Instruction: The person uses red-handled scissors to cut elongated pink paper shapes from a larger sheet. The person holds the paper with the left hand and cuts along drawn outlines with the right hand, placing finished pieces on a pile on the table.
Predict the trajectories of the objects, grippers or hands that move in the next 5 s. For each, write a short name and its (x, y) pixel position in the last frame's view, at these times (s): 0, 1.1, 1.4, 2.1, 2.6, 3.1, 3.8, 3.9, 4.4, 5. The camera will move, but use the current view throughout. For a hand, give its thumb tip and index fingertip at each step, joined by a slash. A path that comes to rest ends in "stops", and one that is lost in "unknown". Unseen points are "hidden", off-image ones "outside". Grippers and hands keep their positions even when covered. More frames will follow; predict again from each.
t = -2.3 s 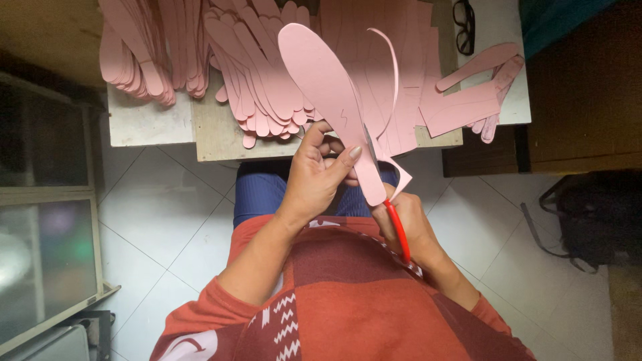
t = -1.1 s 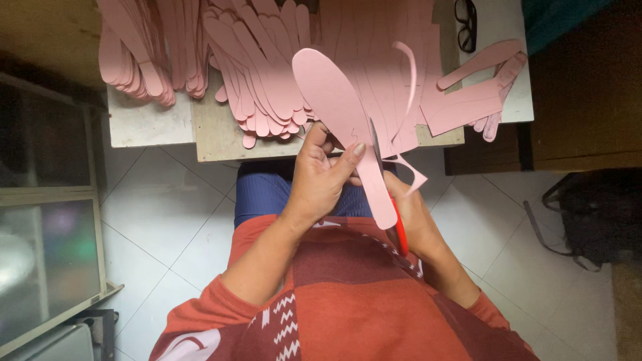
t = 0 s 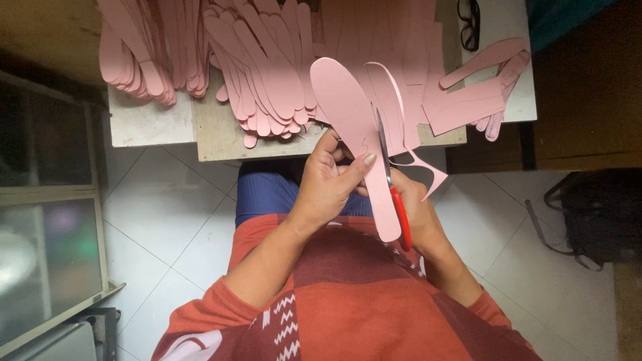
red-handled scissors: (391, 185) (398, 180) (396, 180) (401, 174) (400, 182) (361, 185) (355, 186) (355, 186) (359, 188) (363, 193)
pink insole-shaped paper cutout: (359, 138) (371, 149) (367, 150) (307, 116) (300, 183) (317, 208) (316, 211) (316, 211) (318, 210) (298, 215)
thin pink paper offcut: (409, 150) (415, 157) (412, 166) hidden hidden hidden hidden hidden hidden hidden
left hand: (370, 158)/(366, 134) (377, 167)/(375, 140) (374, 166)/(371, 141) (332, 135)/(320, 125) (373, 185)/(367, 160) (330, 144)/(327, 130) (330, 147)/(326, 133) (330, 147)/(327, 134) (333, 147)/(332, 134) (329, 150)/(328, 140)
right hand: (366, 201)/(366, 170) (379, 183)/(370, 174) (376, 186)/(371, 182) (391, 175)/(392, 208) (384, 194)/(383, 191) (354, 193)/(340, 190) (344, 195)/(347, 194) (344, 194)/(348, 194) (348, 191)/(351, 197) (348, 196)/(361, 202)

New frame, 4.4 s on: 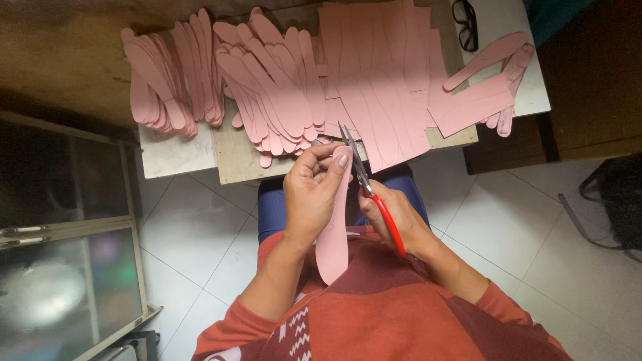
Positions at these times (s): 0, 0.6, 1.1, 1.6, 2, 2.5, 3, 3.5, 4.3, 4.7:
pink insole-shaped paper cutout: (334, 221) (315, 227) (302, 234) (302, 233) (305, 216) (296, 222) (294, 223) stops
left hand: (343, 159)/(341, 147) (339, 161)/(338, 152) (335, 175)/(334, 168) (333, 173)/(331, 164) (327, 161)/(324, 148) (331, 166)/(333, 158) (331, 171)/(333, 164) stops
right hand: (362, 200)/(366, 205) (362, 205)/(377, 209) (367, 214)/(386, 219) (376, 200)/(383, 216) (372, 208)/(372, 217) (364, 214)/(378, 219) (364, 216)/(381, 224) (362, 216)/(379, 223) (363, 215)/(384, 224) (365, 210)/(385, 226)

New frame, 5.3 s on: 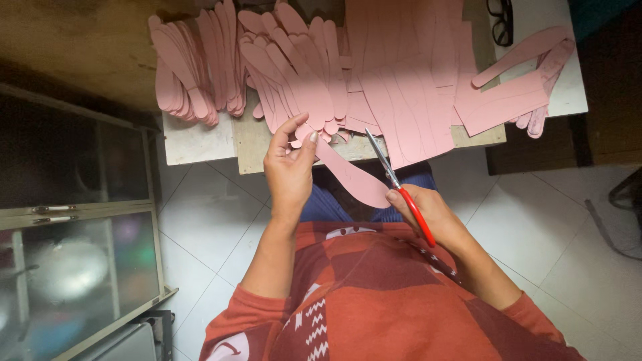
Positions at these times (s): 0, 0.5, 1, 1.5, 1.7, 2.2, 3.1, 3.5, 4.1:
red-handled scissors: (399, 189) (410, 189) (421, 189) (412, 190) (405, 199) (384, 192) (393, 192) (396, 216) (392, 234)
pink insole-shaped paper cutout: (346, 172) (319, 79) (308, 67) (308, 67) (308, 67) hidden hidden hidden hidden
pink paper sheet with drawn outlines: (407, 110) (407, 110) (405, 115) (401, 117) (401, 73) (289, 89) (302, 127) (296, 114) (299, 126)
left hand: (313, 136)/(303, 116) (265, 107)/(238, 102) (393, 142)/(367, 128) (401, 138)/(388, 138) (378, 123)/(376, 120) (298, 134)/(300, 126) (326, 156)/(315, 147) (316, 156)/(308, 148) (329, 162)/(308, 140)
right hand: (390, 192)/(402, 213) (400, 191)/(411, 213) (408, 188)/(424, 210) (401, 188)/(402, 207) (396, 204)/(411, 215) (383, 183)/(369, 210) (387, 178)/(381, 205) (391, 217)/(395, 242) (381, 256)/(371, 228)

